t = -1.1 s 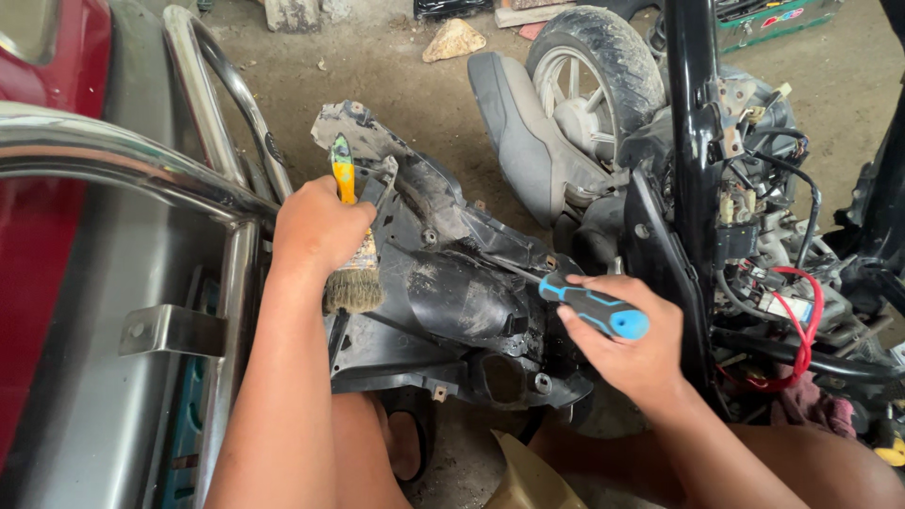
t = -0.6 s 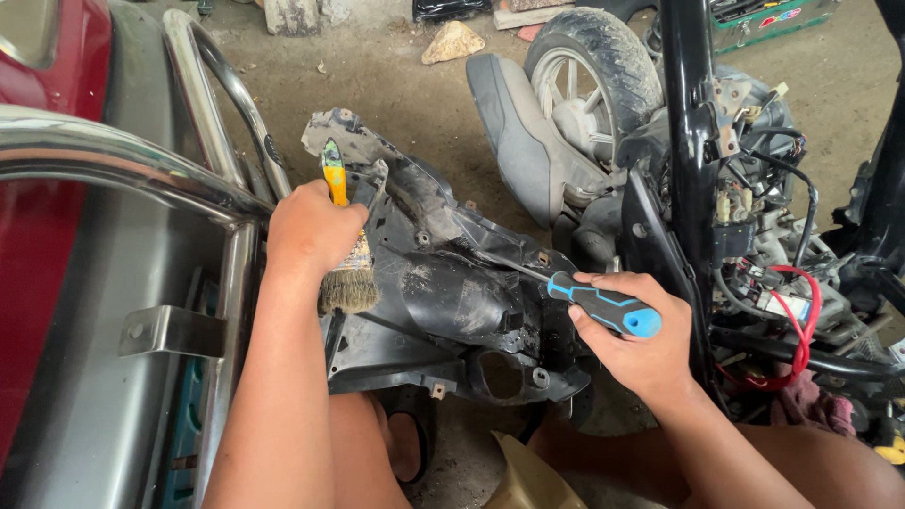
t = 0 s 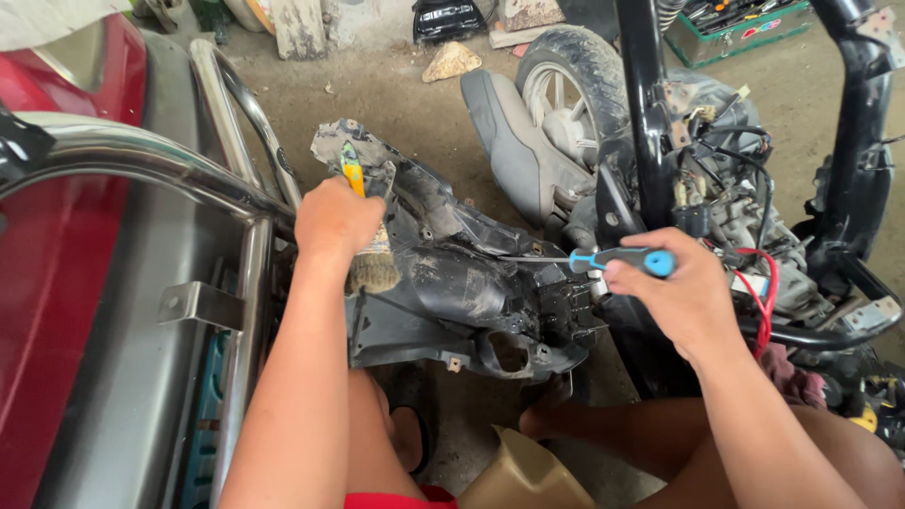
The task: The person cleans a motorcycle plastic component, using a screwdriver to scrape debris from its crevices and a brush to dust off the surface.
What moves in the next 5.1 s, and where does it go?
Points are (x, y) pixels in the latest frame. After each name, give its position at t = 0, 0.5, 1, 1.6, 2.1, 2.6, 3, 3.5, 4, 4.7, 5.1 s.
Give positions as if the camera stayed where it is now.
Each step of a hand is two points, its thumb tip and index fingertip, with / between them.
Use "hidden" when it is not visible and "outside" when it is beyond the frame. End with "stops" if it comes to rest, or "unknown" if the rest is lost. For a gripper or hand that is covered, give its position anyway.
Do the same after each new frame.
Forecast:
yellow-handled paintbrush: (363, 222) (364, 222) (359, 222) (364, 232) (362, 227) (361, 224) (364, 228) (362, 231) (374, 235) (376, 237) (367, 237)
blue and black screwdriver: (583, 260) (567, 289) (564, 282) (574, 287) (576, 282) (584, 280) (574, 277) (582, 276) (559, 288) (526, 279) (534, 290)
dusty black plastic motorcycle panel: (445, 279) (443, 286) (444, 283) (443, 292) (444, 288) (445, 285) (448, 290) (445, 291) (452, 296) stops
left hand: (371, 202)/(352, 199) (369, 206)/(348, 201) (364, 205)/(345, 199) (364, 211)/(344, 202) (364, 210)/(344, 203) (363, 212)/(345, 204) (366, 211)/(344, 202) (370, 214)/(342, 207) (383, 219)/(358, 212) (386, 221)/(360, 213) (372, 218)/(349, 216)
right hand: (616, 267)/(621, 248) (590, 315)/(589, 285) (582, 299)/(576, 274) (590, 303)/(585, 279) (593, 298)/(588, 276) (601, 296)/(598, 273) (593, 291)/(588, 272) (597, 291)/(594, 271) (575, 299)/(569, 278) (545, 296)/(541, 273) (553, 305)/(537, 278)

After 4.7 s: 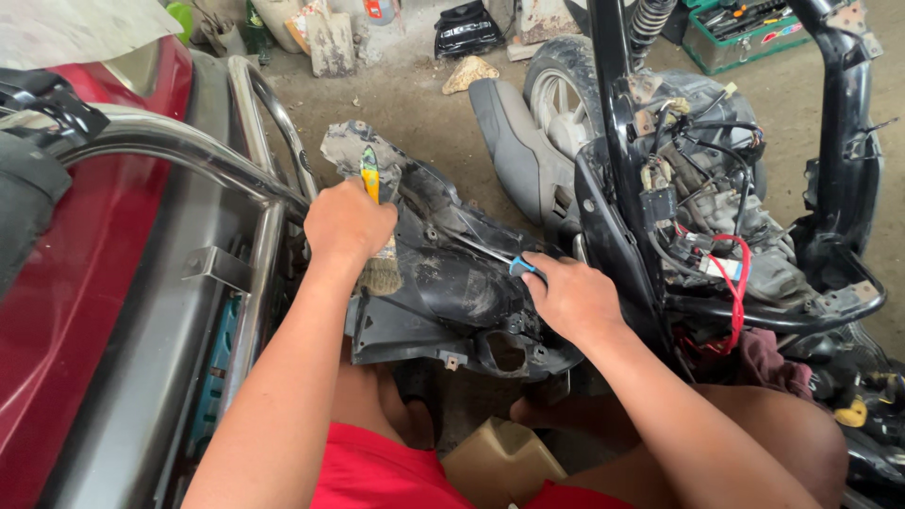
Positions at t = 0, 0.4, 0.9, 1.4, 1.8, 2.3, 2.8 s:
blue and black screwdriver: (512, 263) (519, 273) (506, 267) (506, 266) (513, 266) (507, 231) (508, 232)
right hand: (528, 278)/(527, 258) (536, 287)/(523, 262) (523, 282)/(512, 257) (523, 278)/(512, 254) (525, 280)/(516, 255) (526, 243)/(537, 210) (516, 239)/(527, 220)

